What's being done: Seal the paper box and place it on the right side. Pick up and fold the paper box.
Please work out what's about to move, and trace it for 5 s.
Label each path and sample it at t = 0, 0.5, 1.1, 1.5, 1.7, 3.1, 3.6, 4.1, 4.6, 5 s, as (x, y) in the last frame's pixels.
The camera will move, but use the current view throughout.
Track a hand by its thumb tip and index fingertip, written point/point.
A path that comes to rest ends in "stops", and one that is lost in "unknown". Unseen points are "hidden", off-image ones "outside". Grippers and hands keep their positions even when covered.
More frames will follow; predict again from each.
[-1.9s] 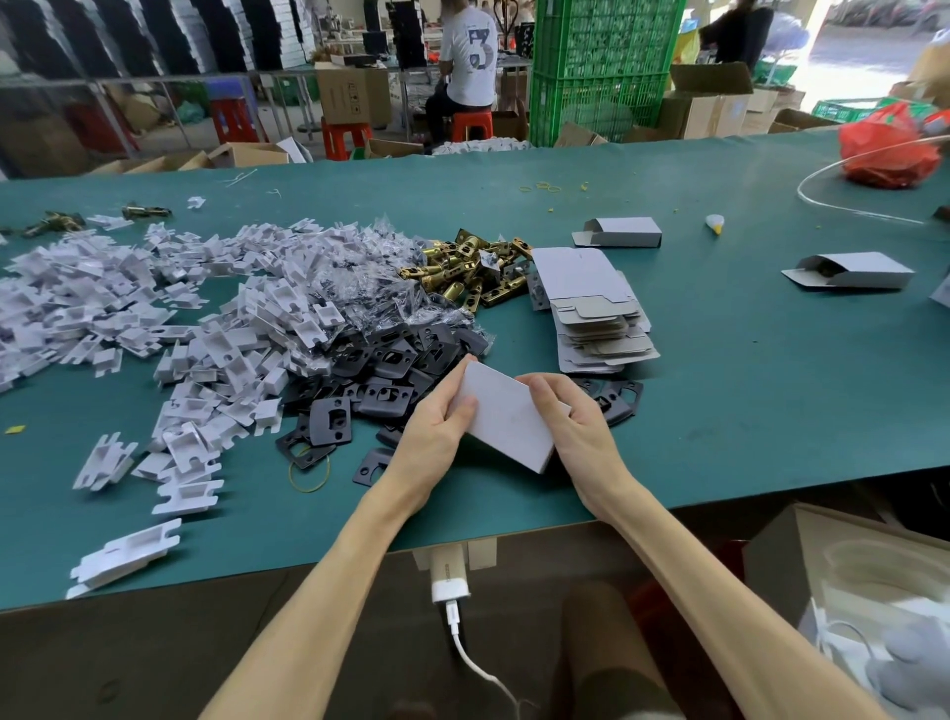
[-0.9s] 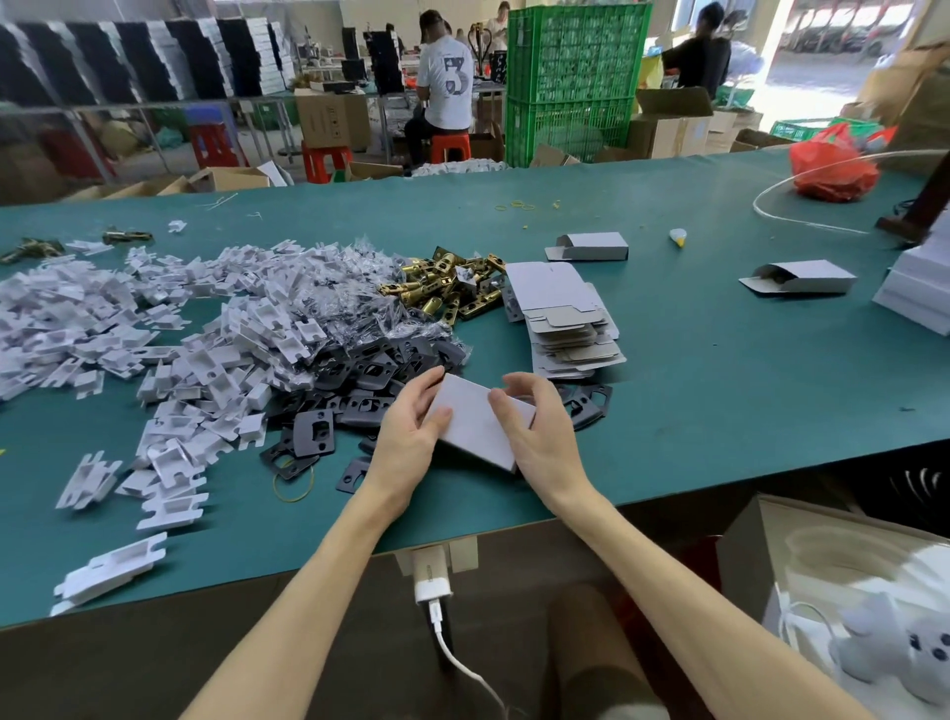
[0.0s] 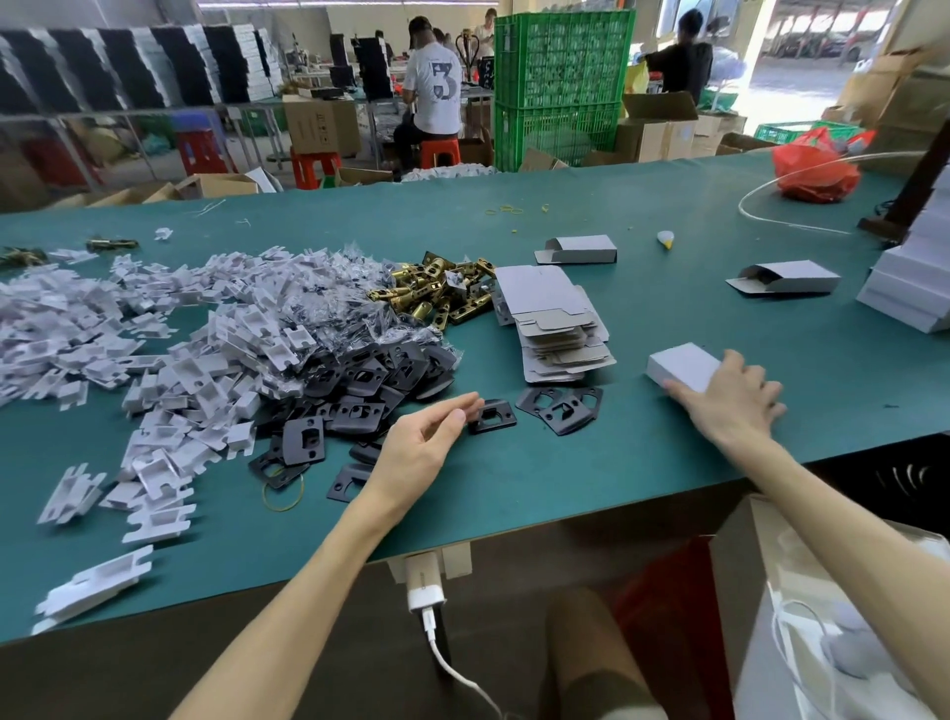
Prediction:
white folding carton with open flaps: (536, 292) (536, 292) (533, 278) (440, 395) (436, 404) (460, 394) (466, 390) (494, 425) (489, 435) (483, 436)
left hand: (456, 416)/(468, 397) (454, 419)/(471, 399) (449, 412)/(469, 400) (410, 374)/(442, 386) (444, 401)/(440, 369) (455, 390)/(455, 363) (450, 378)/(447, 365) (469, 389)/(474, 392) (464, 389)/(468, 384) (466, 399)/(457, 386)
right hand: (664, 377)/(729, 367) (534, 331)/(555, 275) (577, 274)/(575, 298) (506, 404)/(490, 415) (502, 403)/(488, 413) (498, 406)/(477, 389) (492, 407)/(480, 383) (549, 369)/(490, 389) (496, 396)/(489, 369) (499, 406)/(484, 386)

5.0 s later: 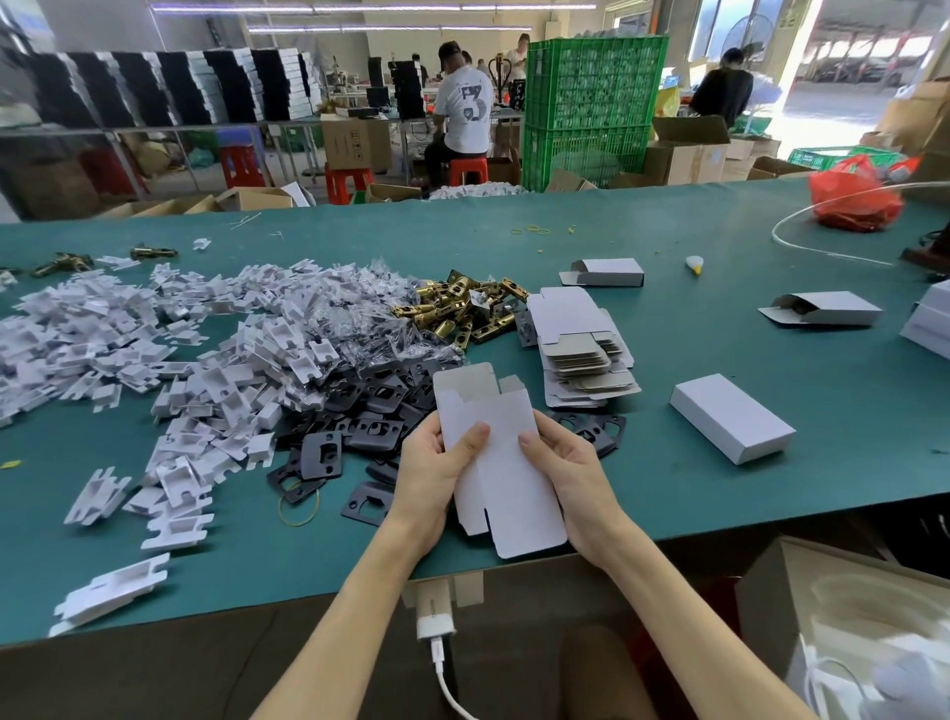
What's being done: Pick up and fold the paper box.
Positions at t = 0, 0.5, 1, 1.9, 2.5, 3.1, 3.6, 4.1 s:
white folding carton with open flaps: (502, 462) (507, 447) (506, 453) (513, 488) (520, 492) stops
left hand: (485, 424)/(476, 408) (483, 430)/(478, 414) (481, 410)/(456, 372) (490, 430)/(495, 419) (493, 430)/(504, 422) stops
right hand: (519, 432)/(505, 410) (533, 423)/(518, 409) (520, 422)/(525, 386) (525, 428)/(517, 422) stops

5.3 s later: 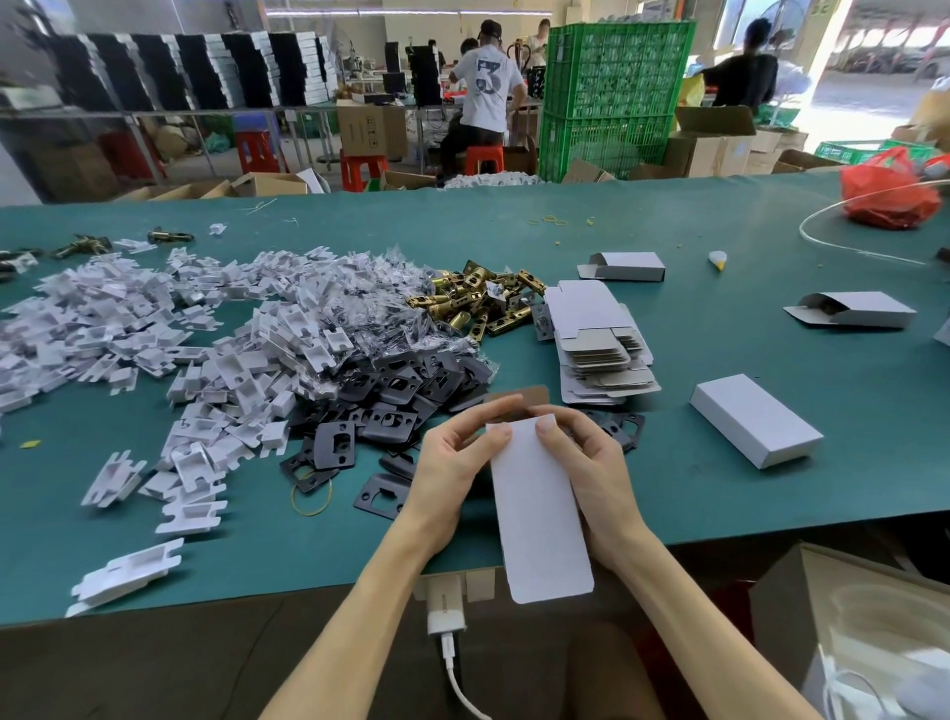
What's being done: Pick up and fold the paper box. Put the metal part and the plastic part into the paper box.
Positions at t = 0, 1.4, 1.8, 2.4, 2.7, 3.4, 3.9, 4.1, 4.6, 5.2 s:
white folding carton with open flaps: (537, 497) (531, 414) (523, 413) (520, 417) (522, 418) (525, 420) (495, 406) (524, 426) (511, 421) (505, 422)
left hand: (507, 431)/(516, 403) (466, 397)/(458, 385) (450, 393)/(454, 378) (441, 399)/(447, 383) (441, 400)/(452, 388) (457, 408)/(460, 379) (430, 403)/(431, 392) (454, 405)/(456, 407) (464, 408)/(495, 431) (515, 437)/(509, 411)
right hand: (541, 423)/(532, 416) (560, 413)/(564, 398) (558, 414)/(562, 394) (558, 420)/(552, 411) (559, 422)/(548, 411) (553, 423)/(544, 420) (592, 396)/(558, 399) (513, 441)/(543, 382) (494, 460)/(517, 415) (486, 465)/(503, 434)

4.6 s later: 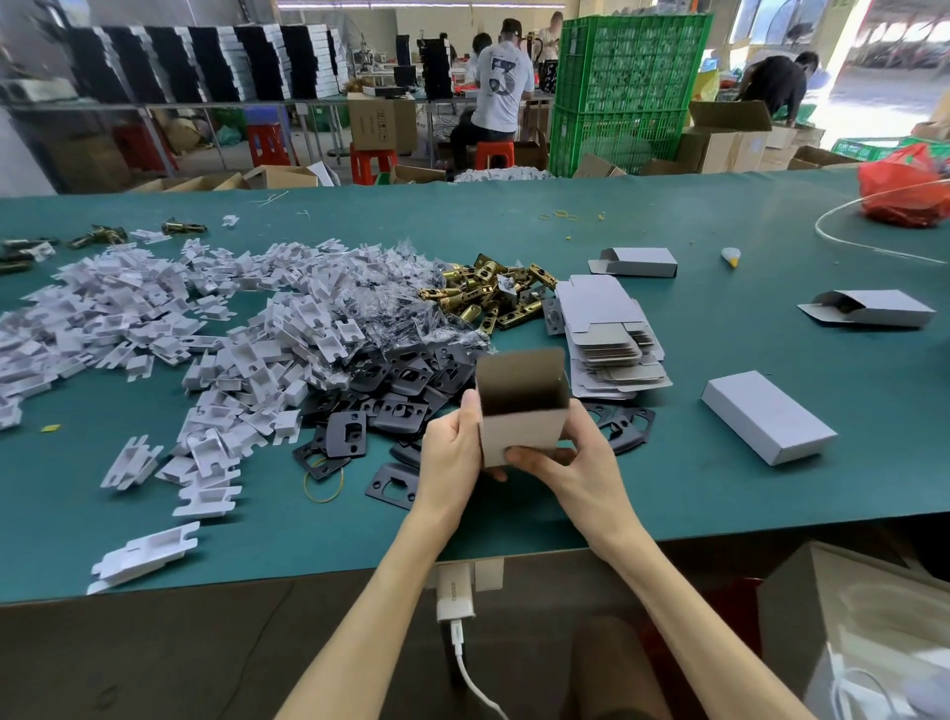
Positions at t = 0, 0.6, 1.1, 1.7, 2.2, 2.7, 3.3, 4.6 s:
white folding carton with open flaps: (522, 413) (517, 413) (505, 413) (508, 414) (502, 406) stops
left hand: (475, 400)/(505, 423) (527, 428)/(520, 403) (515, 441)/(508, 407) (516, 441)/(508, 407) (512, 428)/(506, 402) stops
right hand: (506, 450)/(529, 407) (497, 456)/(514, 426) (539, 468)/(523, 419) (545, 370)/(532, 365) (474, 334)/(482, 305) (463, 304)/(479, 295) (481, 208)/(486, 223) (493, 284)/(500, 312)

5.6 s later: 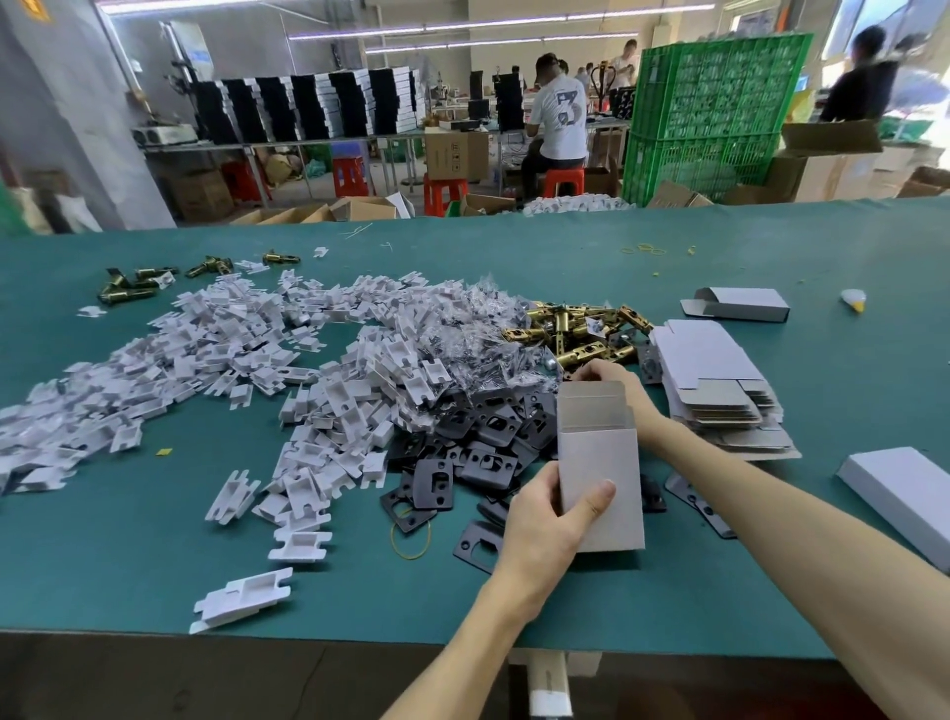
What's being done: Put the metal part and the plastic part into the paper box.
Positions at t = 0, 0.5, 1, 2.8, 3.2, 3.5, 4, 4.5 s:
white plastic insert: hidden hidden hidden (458, 389) (617, 398) (622, 407) (621, 417) hidden
left hand: (610, 481)/(594, 467) (631, 509)/(606, 470) (628, 506)/(607, 468) (618, 502)/(599, 468) (627, 503)/(603, 471) stops
right hand: (579, 396)/(581, 389) (605, 352)/(607, 345) (599, 452)/(599, 444) (436, 413)/(455, 365) (602, 426)/(603, 378) (611, 425)/(612, 384) (623, 379)/(606, 381) (606, 417)/(607, 378)

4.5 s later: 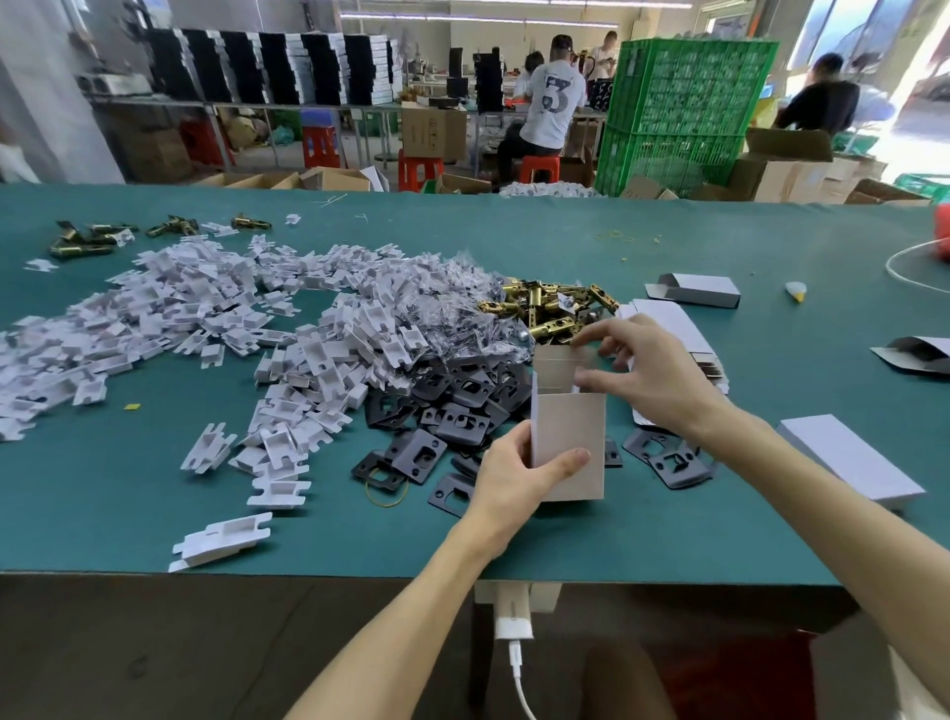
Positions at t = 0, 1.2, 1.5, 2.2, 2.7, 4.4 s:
small clear bag of screws: hidden hidden (612, 354) (592, 356) (575, 357) hidden
left hand: (587, 449)/(566, 423) (579, 442)/(558, 421) (580, 443)/(559, 421) (588, 447)/(565, 426) (588, 448)/(566, 426) (578, 459)/(567, 447)
right hand: (574, 376)/(576, 341) (561, 412)/(564, 413) (600, 334)/(600, 345) (544, 375)/(550, 367) (571, 328)/(572, 323) (459, 385)/(464, 374)

